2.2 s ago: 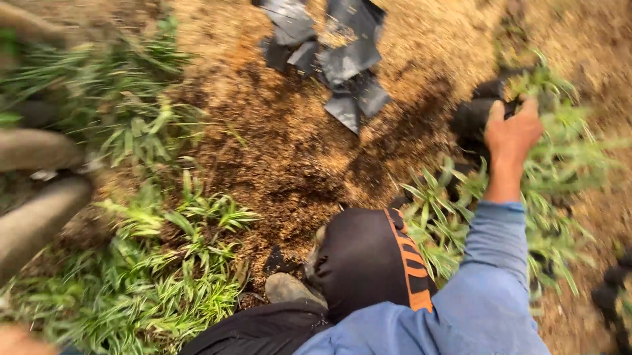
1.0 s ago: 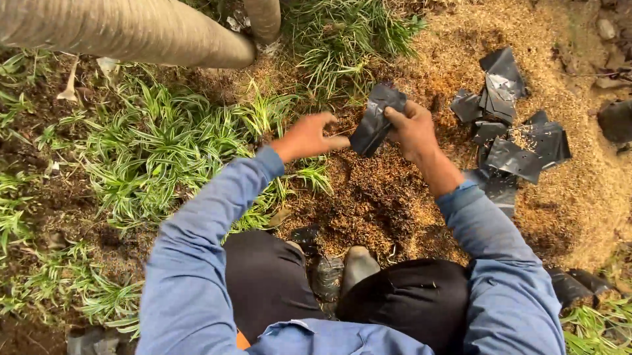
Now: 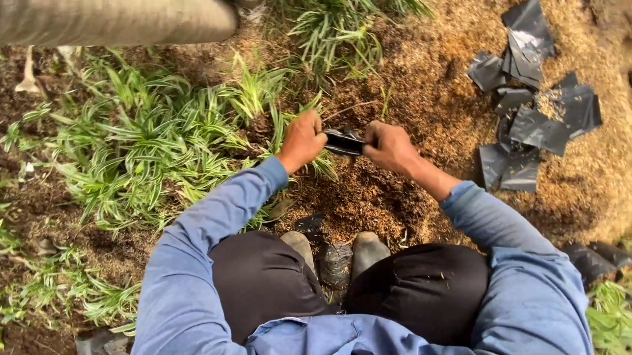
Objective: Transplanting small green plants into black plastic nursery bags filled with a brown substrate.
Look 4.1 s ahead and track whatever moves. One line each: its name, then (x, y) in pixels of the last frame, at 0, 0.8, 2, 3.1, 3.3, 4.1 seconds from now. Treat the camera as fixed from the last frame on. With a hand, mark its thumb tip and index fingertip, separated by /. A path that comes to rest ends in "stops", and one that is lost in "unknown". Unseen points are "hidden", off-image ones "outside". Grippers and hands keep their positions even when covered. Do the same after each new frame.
black plastic nursery bag: (344, 143) (351, 124) (337, 140) (331, 145) (330, 143) (348, 135)
bunch of flat black plastic bags: (528, 104) (528, 104) (571, 102) (592, 113) (596, 119) (593, 125)
left hand: (320, 137)/(322, 137) (334, 124)/(348, 118) (321, 141)/(334, 134) (314, 145)/(325, 134) (314, 145)/(325, 132) (327, 137)/(342, 124)
right hand: (371, 146)/(370, 147) (373, 142)/(370, 121) (486, 60)/(534, 18) (579, 141)/(589, 132) (580, 151)/(610, 134) (433, 148)/(447, 121)

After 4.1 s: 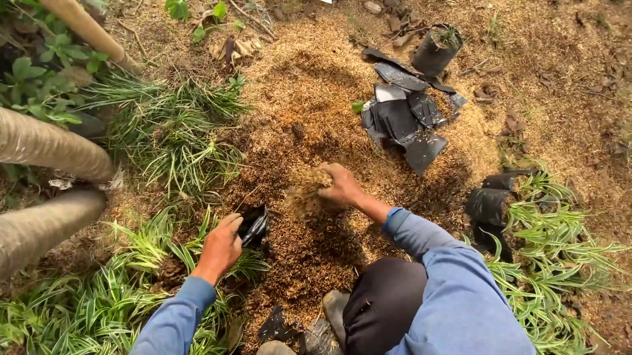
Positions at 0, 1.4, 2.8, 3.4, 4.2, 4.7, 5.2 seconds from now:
black plastic nursery bag: (253, 226) (262, 212) (275, 212) (276, 222) (274, 220) (262, 216) (267, 215)
left hand: (236, 239)/(243, 221) (262, 221)/(257, 196) (275, 225)/(268, 198) (268, 237)/(267, 209) (269, 237)/(268, 236) (273, 236)/(276, 244) (274, 231)/(267, 236)
right hand: (317, 197)/(313, 172) (274, 212)/(264, 185) (276, 202)/(271, 183) (280, 220)/(282, 204) (311, 222)/(303, 211) (268, 213)/(262, 209) (293, 218)/(289, 195)

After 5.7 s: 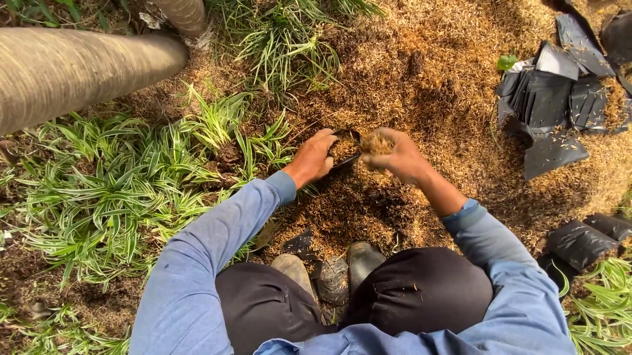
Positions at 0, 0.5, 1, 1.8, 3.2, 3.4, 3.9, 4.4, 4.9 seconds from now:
black plastic nursery bag: (344, 149) (346, 152) (348, 154) (339, 155) (334, 158) stops
left hand: (327, 158)/(335, 140) (329, 162)/(335, 140) (330, 163)/(337, 139) (332, 154)/(325, 154) (300, 121)/(297, 127) (306, 133)/(305, 129) (270, 127)/(269, 123) (258, 114)/(259, 112) (291, 107)/(279, 81)
right hand: (367, 166)/(360, 146) (351, 177)/(343, 177) (361, 155)/(357, 144) (374, 183)/(365, 164) (377, 121)/(378, 113) (353, 77)/(351, 71) (321, 65)/(326, 56) (347, 9)/outside outside

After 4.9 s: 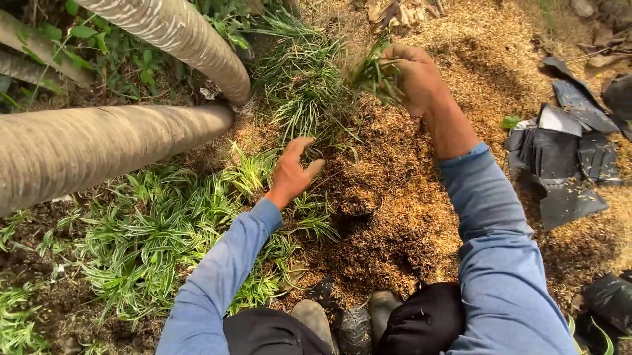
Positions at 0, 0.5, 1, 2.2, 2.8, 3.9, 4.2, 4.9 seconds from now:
clump of thin-leaved green plant: (373, 71) (348, 101) (408, 72) (386, 75) (329, 104) (310, 133) (327, 134) (311, 113)
small tuft of thin green leaves: hidden hidden hidden (444, 83) (439, 104) (458, 77) stops
left hand: (322, 162)/(312, 141) (355, 142)/(350, 142) (396, 127)/(391, 114) (389, 127)/(395, 121) (353, 129)/(348, 138) (382, 150)/(371, 153) (379, 161)/(371, 161) (361, 161)/(357, 157)
right hand: (385, 64)/(382, 69) (402, 76)/(402, 62) (402, 142)/(400, 134) (414, 126)/(412, 127) (409, 144)/(399, 146) (406, 150)/(407, 137) unknown

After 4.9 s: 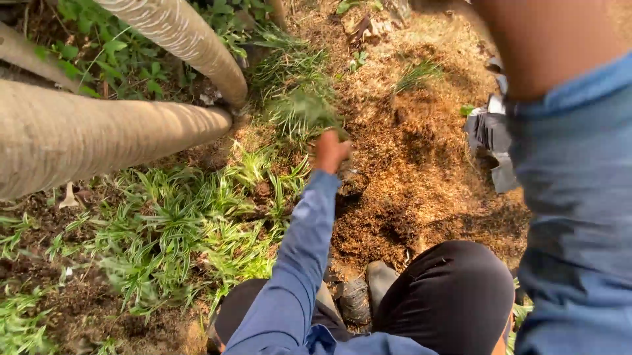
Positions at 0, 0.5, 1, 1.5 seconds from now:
clump of thin-leaved green plant: (311, 112) (392, 109) (392, 109) hidden
clump of thin-leaved green plant: hidden (296, 96) (317, 96) (389, 101)
left hand: (352, 152)/(348, 148) (301, 129)/(277, 110) (313, 83)/(317, 86) (344, 81)/(343, 71)

